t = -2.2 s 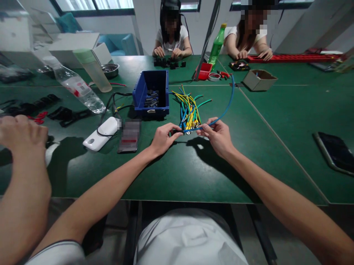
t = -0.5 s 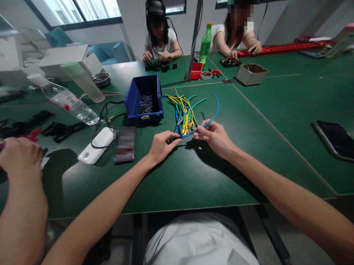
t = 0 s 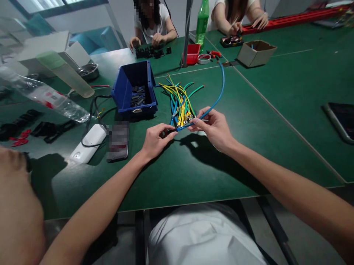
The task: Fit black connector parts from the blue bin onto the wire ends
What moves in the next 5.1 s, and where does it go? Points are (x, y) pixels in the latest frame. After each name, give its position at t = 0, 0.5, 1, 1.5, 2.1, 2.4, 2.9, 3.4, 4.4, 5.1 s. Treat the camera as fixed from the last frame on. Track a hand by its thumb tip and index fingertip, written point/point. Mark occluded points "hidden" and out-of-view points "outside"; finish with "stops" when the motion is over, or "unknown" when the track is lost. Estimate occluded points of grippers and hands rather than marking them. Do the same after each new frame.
thin blue wire: (215, 105) (209, 108) (216, 102) (212, 105) (208, 108) (209, 106) (204, 113) (207, 108) (210, 105) (209, 106)

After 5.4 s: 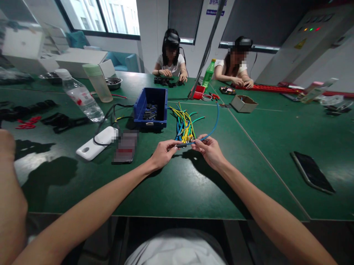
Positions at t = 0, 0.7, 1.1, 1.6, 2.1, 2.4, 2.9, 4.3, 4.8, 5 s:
thin blue wire: (213, 131) (214, 131) (213, 131) (209, 133) (210, 126) (211, 123) (209, 120) (200, 115) (201, 118) (204, 118)
black connector sleeve: (181, 146) (182, 145) (183, 148) (185, 149) (187, 149) (187, 149) (187, 149) (187, 148) (189, 148) (192, 145)
left hand: (179, 149)/(184, 144) (180, 149)/(184, 145) (179, 148)/(183, 148) (183, 152)/(185, 150) (186, 153)/(187, 149) (186, 154)/(189, 150) (187, 156)/(188, 151) (190, 151)/(186, 149) (189, 151)/(186, 151) (188, 152)/(187, 152)
right hand: (196, 141)/(198, 140) (196, 141)/(198, 140) (196, 142)/(197, 141) (196, 141)/(198, 137) (192, 150)/(201, 128) (192, 150)/(202, 126) (191, 151)/(201, 126) (188, 148)/(189, 132) (190, 148)/(192, 131) (192, 146)/(195, 130)

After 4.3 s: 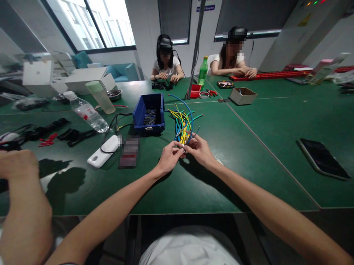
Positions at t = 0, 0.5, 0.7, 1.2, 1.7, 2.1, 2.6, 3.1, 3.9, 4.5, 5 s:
thin blue wire: (191, 115) (192, 118) (196, 117) (221, 105) (227, 108) (220, 115) stops
black connector sleeve: (183, 147) (184, 147) (187, 144) (215, 133) (233, 131) stops
left hand: (186, 150)/(183, 148) (185, 150)/(183, 151) (185, 151)/(184, 151) (184, 152)/(184, 152) (182, 151)/(183, 151) (182, 153)/(183, 152) (163, 133)/(163, 132) (154, 120)/(156, 116) (153, 122)/(154, 119) (153, 119)/(154, 114) (152, 117)/(154, 113)
right hand: (184, 147)/(184, 132) (186, 147)/(187, 130) (188, 145)/(190, 129) (213, 132)/(218, 120) (232, 130)/(236, 121) (231, 132)/(234, 126) (232, 131)/(233, 130) (233, 131)/(232, 130) (234, 129)/(234, 129) (202, 125)/(202, 129) (183, 125)/(188, 131)

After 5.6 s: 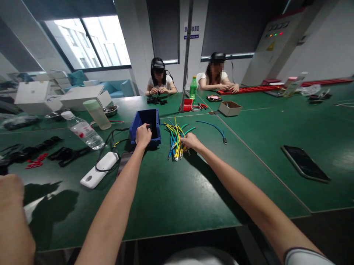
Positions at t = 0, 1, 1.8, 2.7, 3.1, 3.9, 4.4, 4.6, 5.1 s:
thick blue wire: hidden hidden hidden (173, 129) (170, 122) (197, 109) (181, 121) (183, 121) (194, 116)
black connector sleeve: (149, 127) (157, 143) (163, 155) (166, 156) stops
left hand: (149, 129)/(150, 126) (159, 144)/(157, 144) (167, 155)/(166, 157) (165, 159)/(166, 161) (166, 158)/(168, 159) (167, 158)/(169, 159) (168, 157)/(169, 158) (168, 157)/(169, 154) (171, 158)/(172, 153)
right hand: (180, 140)/(184, 145) (182, 140)/(184, 144) (179, 139)/(183, 144) (172, 133)/(178, 138) (162, 129)/(171, 133) (191, 126)/(195, 128) (178, 131)/(181, 133) (179, 131)/(182, 132) (189, 136)/(192, 135)

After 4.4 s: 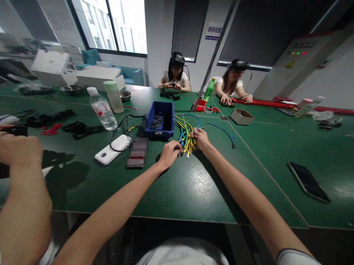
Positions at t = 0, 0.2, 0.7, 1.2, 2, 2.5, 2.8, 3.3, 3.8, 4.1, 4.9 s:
thick blue wire: (197, 119) (200, 119) (215, 116) (224, 118) (219, 123) (220, 123) (221, 122) (222, 123) (221, 124) (219, 122) (215, 124)
black connector sleeve: (178, 149) (178, 147) (181, 148) (188, 155) (189, 158) (189, 158) (190, 157) (190, 157) (190, 157) (190, 157) (192, 159)
left hand: (181, 150)/(182, 151) (181, 150)/(182, 147) (184, 151)/(186, 147) (193, 160)/(193, 153) (194, 160)/(194, 156) (195, 160)/(193, 156) (194, 160)/(193, 157) (195, 160)/(192, 157) (195, 159)/(193, 157) (195, 159)/(193, 157) (197, 161)/(195, 158)
right hand: (193, 127)/(195, 130) (194, 128)/(196, 130) (206, 134)/(208, 134) (211, 145)/(211, 145) (206, 149)/(208, 149) (205, 150)/(206, 149) (205, 150)/(206, 150) (205, 150)/(206, 150) (204, 151)/(205, 151) (203, 151)/(204, 151) (200, 153)/(201, 153)

